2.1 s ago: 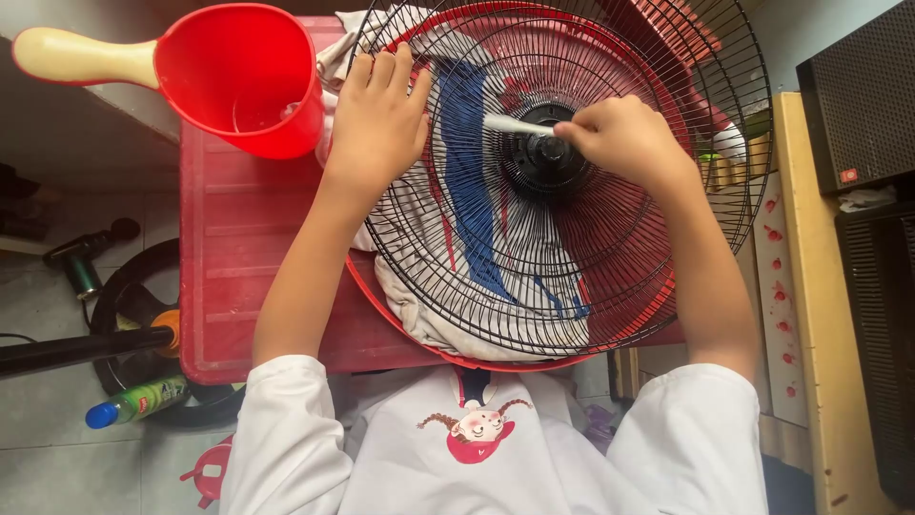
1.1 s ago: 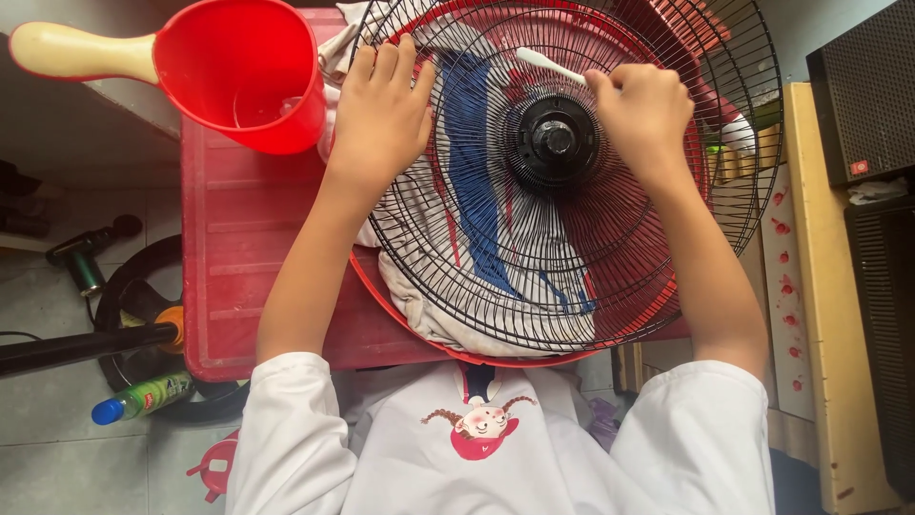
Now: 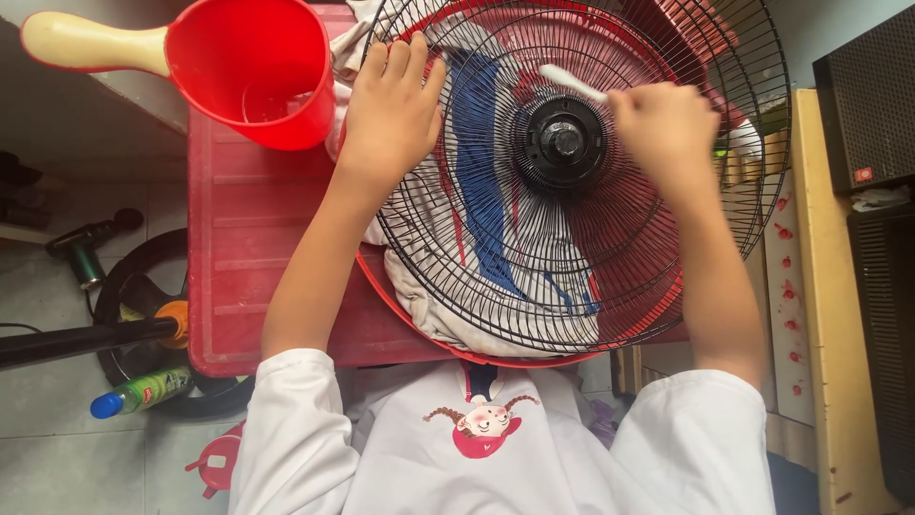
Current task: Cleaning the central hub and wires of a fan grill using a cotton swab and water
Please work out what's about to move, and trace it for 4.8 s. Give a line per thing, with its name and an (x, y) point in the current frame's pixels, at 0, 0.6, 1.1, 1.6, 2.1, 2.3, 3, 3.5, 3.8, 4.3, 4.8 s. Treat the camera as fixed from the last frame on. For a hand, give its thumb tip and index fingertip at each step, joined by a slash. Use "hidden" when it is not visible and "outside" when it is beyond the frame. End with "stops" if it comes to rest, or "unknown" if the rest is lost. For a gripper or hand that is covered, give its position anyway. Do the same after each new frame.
white toothbrush: (579, 86) (619, 62) (603, 68) (573, 77) (529, 111) (596, 60) (577, 85) (625, 59) (533, 112) (544, 98) (542, 98)
left hand: (431, 98)/(430, 54) (427, 101)/(424, 57) (427, 100)/(423, 53) (414, 98)/(410, 54) (413, 88)/(399, 59) (419, 96)/(408, 67) (420, 97)/(414, 49) (426, 99)/(411, 58) (424, 97)/(411, 69) stops
right hand: (620, 92)/(628, 107) (657, 70)/(660, 93) (638, 75)/(648, 97) (616, 88)/(636, 93) (570, 114)/(587, 118) (628, 71)/(648, 90) (615, 95)/(627, 103) (659, 69)/(669, 98) (572, 118)/(589, 146) (583, 102)/(595, 125) (582, 108)/(594, 134)

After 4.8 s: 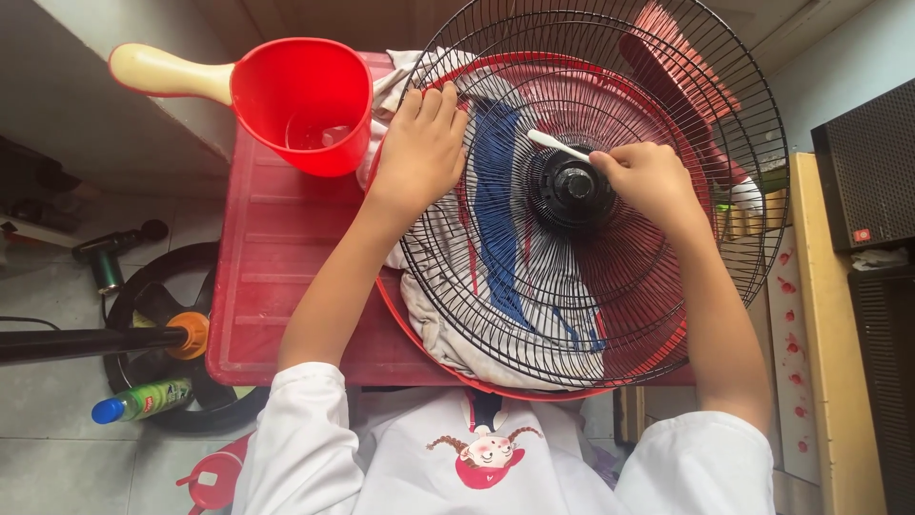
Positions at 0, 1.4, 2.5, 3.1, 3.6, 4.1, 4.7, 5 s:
white toothbrush: (563, 147) (582, 242) (585, 138) (614, 139) (649, 168) (662, 139) (666, 172) (652, 139)
right hand: (600, 159)/(610, 183) (621, 231)/(635, 235) (619, 144)/(626, 160) (647, 145)/(658, 177) (684, 176)/(697, 203) (696, 150)/(701, 178) (700, 182)/(712, 203) (685, 151)/(689, 174)

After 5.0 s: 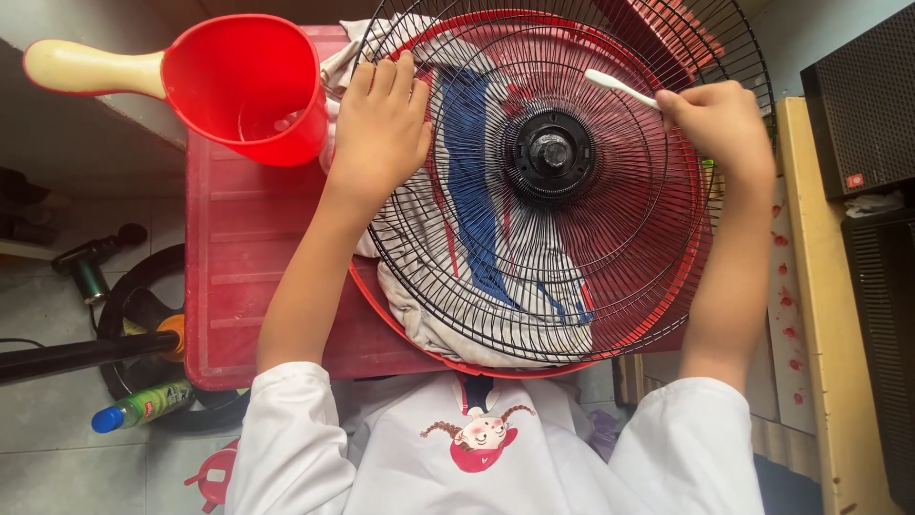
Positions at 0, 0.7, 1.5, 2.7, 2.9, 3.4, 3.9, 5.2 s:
white toothbrush: (628, 90) (619, 113) (652, 68) (612, 99) (610, 108) (607, 106) (623, 57) (240, 60)
left hand: (425, 115)/(409, 84) (424, 113)/(410, 82) (423, 112)/(409, 79) (426, 111)/(408, 78) (425, 113)/(409, 78) (425, 112)/(409, 79) (421, 111)/(403, 76) (408, 104)/(404, 68)
right hand: (663, 100)/(669, 126) (651, 118)/(664, 141) (688, 79)/(687, 111) (647, 103)/(655, 120) (642, 121)/(654, 143) (643, 119)/(651, 131) (660, 72)/(663, 99) (234, 54)/(245, 55)

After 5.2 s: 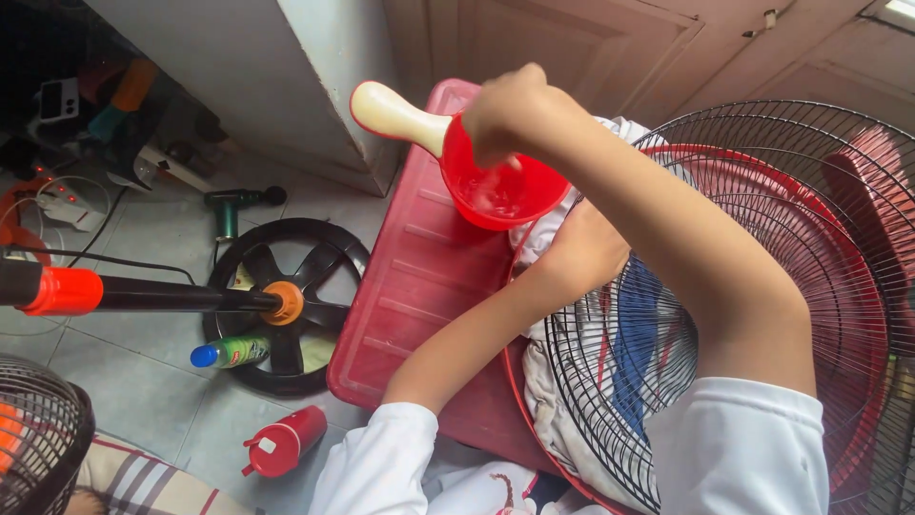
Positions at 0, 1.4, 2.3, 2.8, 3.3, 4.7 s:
white toothbrush: (512, 162) (565, 173) (865, 320) (836, 333) (864, 320) (820, 325)
left hand: (622, 239)/(636, 209) (630, 250)/(647, 224) (645, 259)/(659, 232) (644, 261)/(659, 230) (644, 265)/(657, 230) (642, 265)/(651, 229)
right hand: (510, 156)/(518, 159) (621, 183)/(637, 207) (898, 357)/(885, 377) (876, 368)/(868, 392) (897, 354)/(883, 376) (864, 363)/(849, 375)

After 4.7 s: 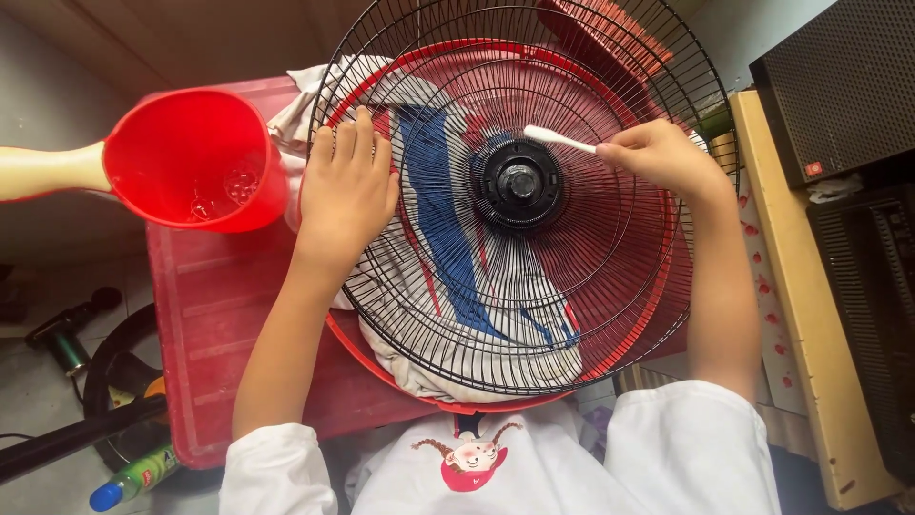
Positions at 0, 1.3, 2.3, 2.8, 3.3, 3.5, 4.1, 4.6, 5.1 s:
white toothbrush: (566, 140) (568, 147) (578, 91) (581, 85) (569, 136) (571, 139) (580, 93) (583, 84) (603, 81)
right hand: (605, 152)/(606, 168) (605, 156)/(613, 180) (611, 110)/(612, 129) (616, 101)/(618, 126) (604, 147)/(613, 172) (608, 149)/(616, 173) (615, 109)/(617, 130) (618, 99)/(623, 125) (638, 96)/(641, 122)

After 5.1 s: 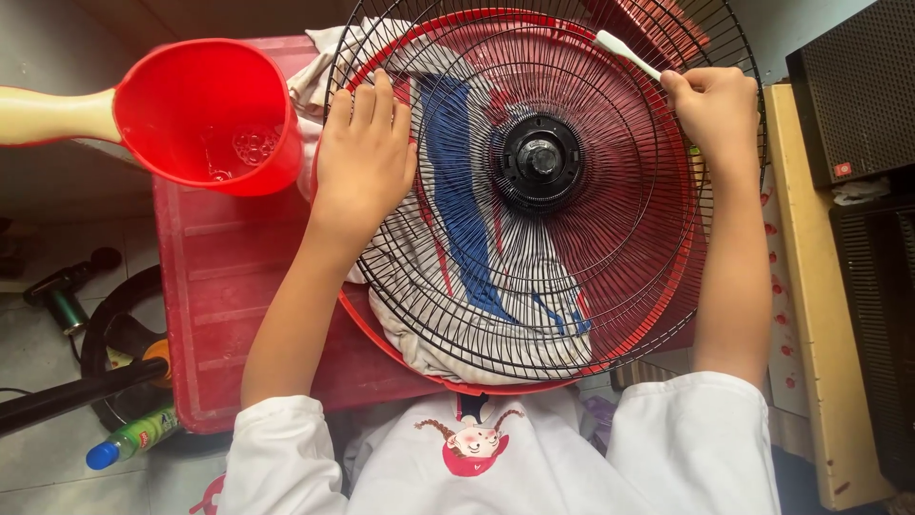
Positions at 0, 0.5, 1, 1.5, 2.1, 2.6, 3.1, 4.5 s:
white toothbrush: (633, 59) (633, 66) (623, 85) (601, 114) (595, 128) (594, 129) (602, 117) (617, 87)
right hand: (670, 77)/(671, 106) (668, 87)/(668, 119) (658, 103)/(660, 114) (633, 132)/(642, 162) (627, 144)/(645, 183) (625, 139)/(648, 185) (636, 132)/(650, 172) (652, 102)/(654, 145)

